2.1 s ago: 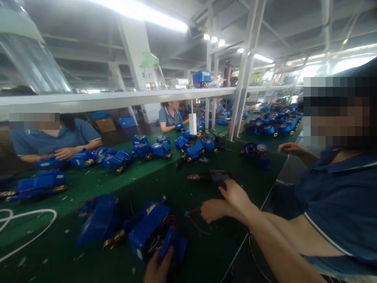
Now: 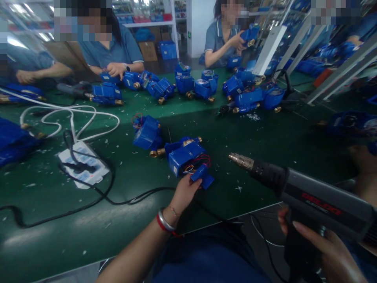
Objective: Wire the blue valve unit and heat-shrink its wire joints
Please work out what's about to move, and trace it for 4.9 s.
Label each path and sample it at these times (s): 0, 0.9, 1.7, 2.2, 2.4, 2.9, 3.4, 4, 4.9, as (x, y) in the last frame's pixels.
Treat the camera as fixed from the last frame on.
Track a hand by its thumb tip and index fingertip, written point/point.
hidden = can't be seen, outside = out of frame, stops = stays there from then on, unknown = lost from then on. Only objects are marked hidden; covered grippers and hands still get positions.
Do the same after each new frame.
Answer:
gray and black heat gun: (312, 206) (282, 205) (282, 203) (284, 203) (284, 203) (284, 203) (298, 196) (272, 147) (266, 143)
right hand: (290, 220)/(284, 211) (269, 226)/(263, 218) (269, 225)/(263, 217) (270, 224)/(264, 216) (270, 225)/(264, 216) (270, 224)/(263, 215) (282, 213)/(274, 201) (267, 156)/(261, 159) (207, 163)/(206, 165)

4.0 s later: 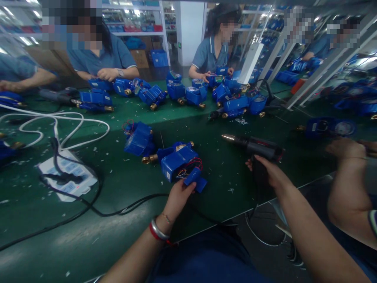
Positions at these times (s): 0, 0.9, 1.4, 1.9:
gray and black heat gun: (259, 149) (252, 145) stops
right hand: (255, 158)/(251, 160) (200, 167)/(199, 169) (203, 165)/(200, 169) (207, 162)/(203, 161)

